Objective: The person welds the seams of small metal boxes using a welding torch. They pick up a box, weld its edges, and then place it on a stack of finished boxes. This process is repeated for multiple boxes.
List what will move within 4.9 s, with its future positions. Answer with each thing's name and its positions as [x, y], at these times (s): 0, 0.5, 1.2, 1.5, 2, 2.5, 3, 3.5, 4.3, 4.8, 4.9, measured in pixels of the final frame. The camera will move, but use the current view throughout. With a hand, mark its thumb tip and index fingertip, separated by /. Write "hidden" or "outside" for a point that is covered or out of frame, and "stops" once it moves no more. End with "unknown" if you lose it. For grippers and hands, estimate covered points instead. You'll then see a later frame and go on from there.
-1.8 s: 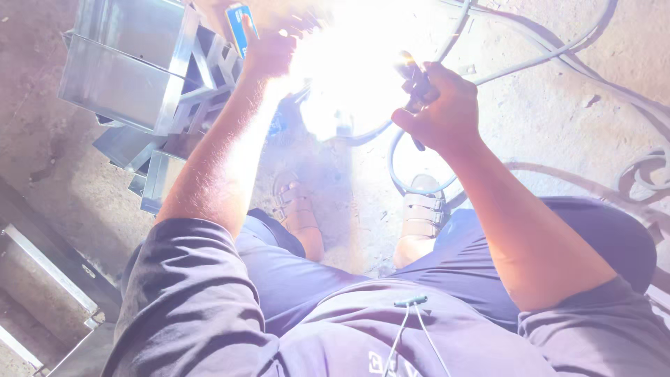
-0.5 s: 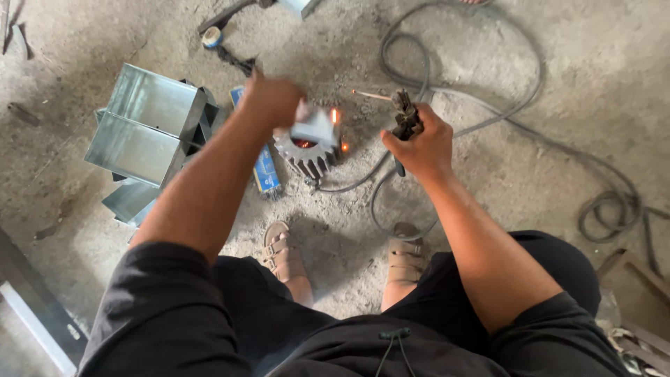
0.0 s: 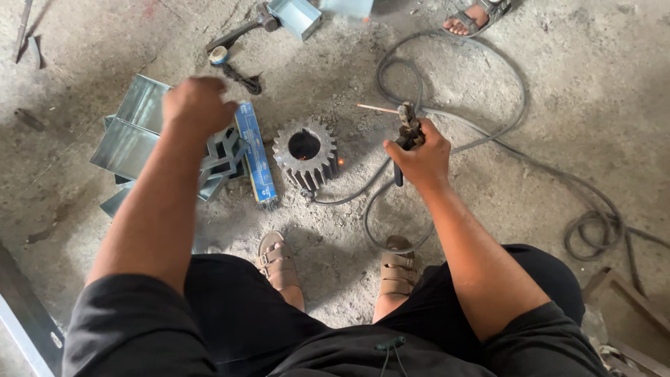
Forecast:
welding electrode holder with rod: [408, 134] [412, 139] [411, 143] [411, 140] [407, 137] [401, 136] [385, 154] [382, 153] [380, 152] [390, 147] [390, 147]
small galvanized metal box: [150, 105] [166, 111] [268, 133] [289, 163] [293, 171] [300, 147] [303, 143] [304, 142] [301, 147] [304, 141] [302, 136]
left hand: [238, 106]/[224, 88] [203, 144]/[179, 124] [296, 156]/[293, 146] [327, 186]/[320, 170] [284, 150]/[287, 145] [297, 154]/[299, 129] [289, 153]/[290, 136] [290, 150]/[281, 131] [289, 148]/[280, 133] [289, 146]/[284, 95] [286, 136]/[285, 88]
right hand: [388, 142]/[407, 137] [392, 142]/[411, 145] [390, 148]/[410, 150] [390, 147]/[408, 146] [386, 147]/[404, 144] [384, 148]/[400, 144] [370, 166]/[384, 154] [367, 166]/[381, 152] [368, 167]/[380, 155] [373, 158]/[388, 144] [373, 158]/[390, 146]

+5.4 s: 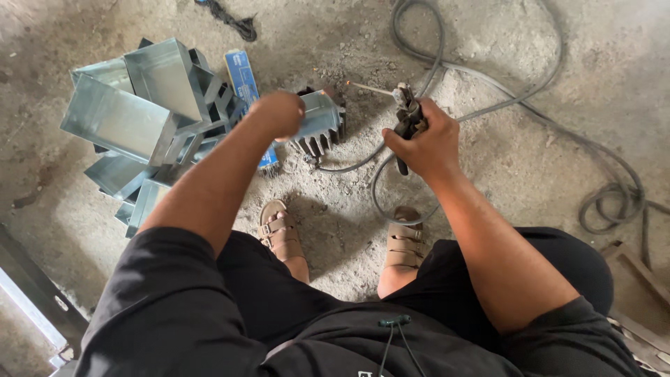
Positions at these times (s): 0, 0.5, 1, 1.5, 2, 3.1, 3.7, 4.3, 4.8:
welding electrode holder with rod: [407, 117] [406, 118] [393, 122] [384, 123] [386, 124] [409, 115] [407, 119] [395, 129] [393, 129]
small galvanized metal box: [312, 114] [308, 107] [312, 106] [313, 110] [312, 99] [296, 112] [314, 117] [310, 106] [310, 107]
left hand: [291, 125]/[302, 116] [283, 112]/[289, 98] [293, 113]/[297, 93] [291, 118]/[293, 101] [288, 118]/[285, 109] [286, 129]/[272, 153] [296, 117]/[313, 96] [301, 116]/[292, 90] [301, 114]/[287, 90]
right hand: [388, 130]/[408, 120] [386, 131]/[407, 122] [375, 137]/[393, 116] [367, 137]/[385, 125] [370, 138]/[386, 127] [385, 127]/[413, 119] [386, 133]/[408, 123] [378, 143]/[394, 127] [378, 142]/[392, 126]

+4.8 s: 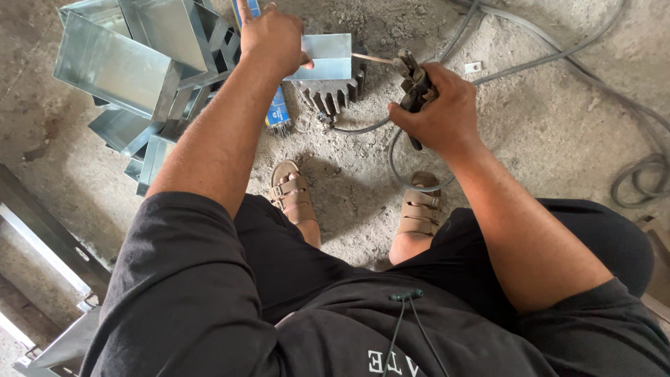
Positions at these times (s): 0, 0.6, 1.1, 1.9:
welding electrode holder with rod: [415, 89] [420, 92] [430, 77] [434, 77]
small galvanized metal box: [318, 58] [313, 40] [308, 24] [329, 48]
left hand: [309, 66]/[293, 36] [304, 56]/[291, 35] [313, 87]/[310, 44] [300, 54]/[310, 36]
right hand: [396, 104]/[413, 85] [398, 105]/[416, 91] [404, 93]/[429, 76] [408, 90]/[434, 78]

